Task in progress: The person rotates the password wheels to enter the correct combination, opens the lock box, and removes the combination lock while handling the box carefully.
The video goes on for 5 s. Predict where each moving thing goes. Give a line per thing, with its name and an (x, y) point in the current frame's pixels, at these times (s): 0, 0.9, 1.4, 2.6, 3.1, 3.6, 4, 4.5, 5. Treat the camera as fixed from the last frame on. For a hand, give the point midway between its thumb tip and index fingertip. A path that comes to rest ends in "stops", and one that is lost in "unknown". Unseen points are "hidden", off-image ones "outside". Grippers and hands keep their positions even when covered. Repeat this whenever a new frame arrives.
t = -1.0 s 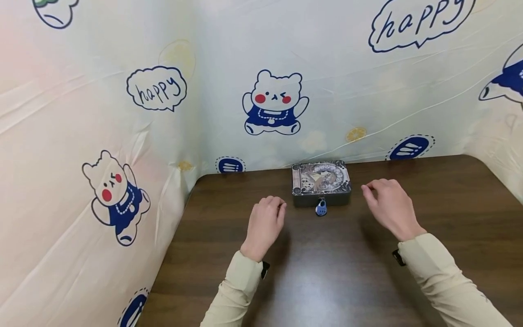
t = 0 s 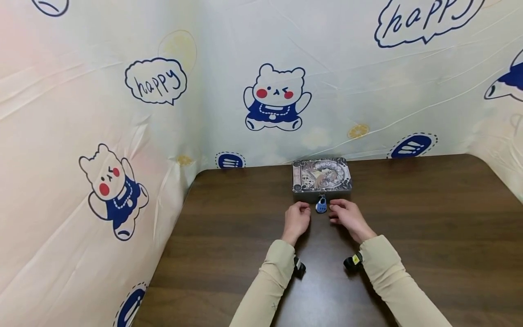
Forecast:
left hand: (301, 207) (311, 207) (313, 208) (315, 208) stops

